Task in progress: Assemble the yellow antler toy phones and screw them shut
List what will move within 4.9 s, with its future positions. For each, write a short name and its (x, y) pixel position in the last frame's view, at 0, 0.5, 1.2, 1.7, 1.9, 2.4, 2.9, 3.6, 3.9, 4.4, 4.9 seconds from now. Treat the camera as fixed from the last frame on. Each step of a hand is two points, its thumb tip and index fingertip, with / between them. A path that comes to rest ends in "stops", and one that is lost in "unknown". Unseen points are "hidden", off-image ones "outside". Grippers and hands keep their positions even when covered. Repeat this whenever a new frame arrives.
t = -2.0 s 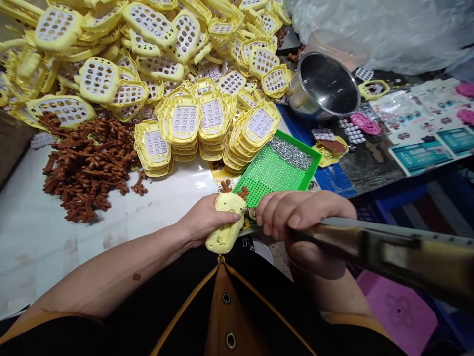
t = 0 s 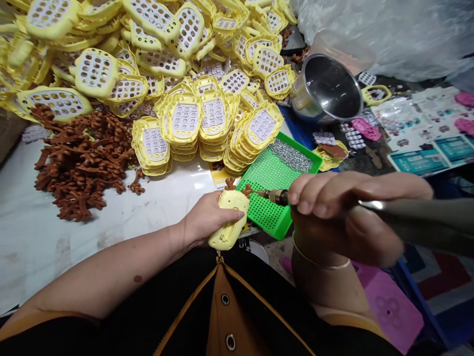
yellow antler toy phone: (230, 219) (228, 220) (228, 223) (231, 221) (228, 225) (230, 232) (227, 226) (223, 230) (220, 213) (219, 208) (205, 195)
electric screwdriver: (393, 220) (384, 251) (379, 256) (399, 282) hidden hidden hidden hidden (424, 245) (380, 177) (391, 193)
left hand: (247, 217)/(244, 207) (248, 219)/(244, 209) (246, 220)/(242, 214) (246, 220)/(242, 197) (244, 220)/(236, 191) (245, 227)/(243, 198) (238, 230)/(236, 223) (237, 230)/(234, 227) (231, 211)/(232, 202) (230, 205)/(230, 196) (211, 189)/(208, 180)
right hand: (339, 212)/(351, 196) (311, 251)/(322, 228) (279, 249)/(293, 246) (276, 256)/(293, 256) (283, 262)/(300, 259) (299, 319)/(322, 312) (283, 305)/(298, 310) (287, 321)/(303, 319) (331, 224)/(348, 217) (283, 176)/(292, 169) (288, 183)/(298, 176)

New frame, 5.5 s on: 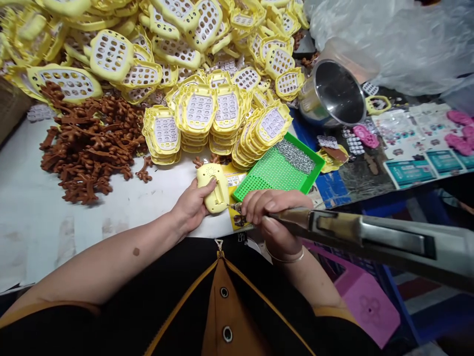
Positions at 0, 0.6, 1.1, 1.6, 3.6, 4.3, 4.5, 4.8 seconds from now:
yellow antler toy phone: (213, 187) (213, 189) (214, 188) (214, 187) (174, 240) (52, 295) outside hidden
electric screwdriver: (363, 233) (366, 256) (380, 166) (374, 165) hidden hidden hidden hidden
left hand: (219, 179)/(215, 174) (219, 181)/(214, 176) (219, 181)/(214, 175) (218, 180)/(214, 175) (167, 254)/(181, 220) (29, 317)/(67, 267) outside outside
right hand: (261, 222)/(269, 215) (273, 232)/(282, 226) (292, 165)/(299, 159) (288, 166)/(295, 161) (197, 282)/(202, 242) (121, 287)/(112, 251) (117, 289)/(117, 265) (100, 301)/(111, 277)

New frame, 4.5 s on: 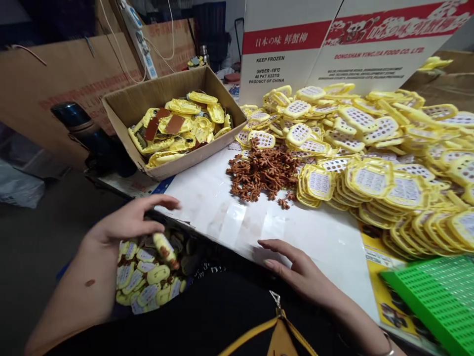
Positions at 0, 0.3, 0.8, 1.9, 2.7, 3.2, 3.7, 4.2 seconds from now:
yellow phone back shell: hidden hidden (164, 95) (274, 207) (276, 200) (299, 224) (302, 217) (298, 219)
green circuit board with wired speaker: hidden hidden hidden (302, 241) (316, 237) (322, 267) (318, 245) (312, 252)
left hand: (177, 227)/(185, 205) (188, 147)/(192, 135) (182, 93)/(170, 68) (273, 234)/(285, 205) (262, 182)/(291, 198) (299, 211)/(316, 224) (306, 207)/(317, 214) (294, 197)/(319, 219)
right hand: (265, 260)/(257, 243) (251, 258)/(244, 249) (251, 235)/(245, 234) (315, 206)/(285, 204) (342, 243)/(321, 210) (311, 228)/(309, 208) (311, 214)/(314, 207) (309, 214)/(311, 206)

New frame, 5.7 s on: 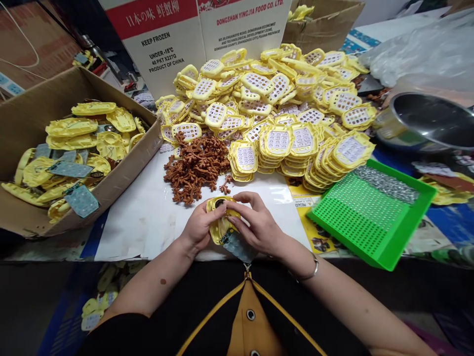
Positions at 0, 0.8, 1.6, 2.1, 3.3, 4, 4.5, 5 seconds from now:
yellow phone back shell: (221, 221) (223, 232) (229, 235) (230, 236) (225, 234) (220, 231) stops
green circuit board with wired speaker: (238, 246) (237, 195) (241, 200) (241, 204) (228, 234) (223, 233) (221, 237) (224, 230)
left hand: (228, 204)/(229, 201) (230, 216)/(233, 212) (233, 222)/(234, 216) (235, 226)/(236, 221) (228, 224)/(230, 216) (218, 231)/(228, 215) (225, 223)/(229, 214) (213, 209)/(229, 204)
right hand: (234, 216)/(225, 199) (241, 189)/(247, 191) (240, 202)/(250, 202) (241, 208)/(250, 209) (239, 240)/(238, 245) (231, 239)/(230, 242) (223, 253)/(216, 217) (226, 250)/(217, 211)

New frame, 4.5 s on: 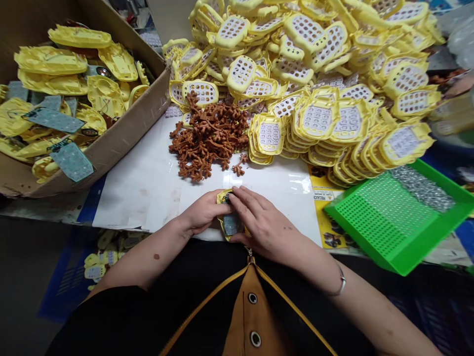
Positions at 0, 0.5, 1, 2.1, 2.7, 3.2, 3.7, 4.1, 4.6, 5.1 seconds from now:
yellow phone back shell: (229, 215) (232, 213) (230, 207) (233, 201) (233, 200) (234, 199) (308, 213) (318, 207) stops
green circuit board with wired speaker: (232, 222) (236, 215) (233, 211) (233, 204) (233, 203) (235, 202) (306, 215) (318, 209) stops
left hand: (238, 207)/(242, 198) (227, 190)/(243, 186) (241, 206)/(239, 187) (244, 201)/(238, 186) (246, 201)/(236, 186) (247, 200)/(237, 185) (327, 224)/(317, 204) (341, 212)/(325, 194) stops
right hand: (231, 237)/(228, 199) (236, 235)/(232, 193) (231, 224)/(230, 194) (241, 208)/(234, 187) (242, 207)/(234, 187) (241, 207)/(235, 183) outside outside (469, 166)/(465, 153) outside

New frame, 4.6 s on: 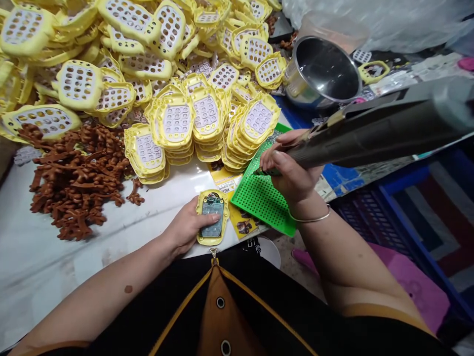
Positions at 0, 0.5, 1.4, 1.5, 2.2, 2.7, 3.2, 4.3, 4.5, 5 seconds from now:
electric screwdriver: (370, 132) (380, 154) (313, 227) (322, 224) (397, 195) (352, 142) (372, 205) (333, 259) (329, 254) hidden
yellow phone back shell: (212, 217) (212, 218) (209, 223) (209, 223) (209, 222) (210, 221) (201, 201) (202, 205) (201, 205) (210, 223)
green circuit board with wired speaker: (212, 220) (212, 221) (210, 226) (210, 226) (209, 225) (210, 223) (202, 204) (203, 208) (203, 208) (210, 221)
right hand: (273, 156)/(273, 141) (284, 167)/(285, 152) (213, 221)/(214, 201) unknown

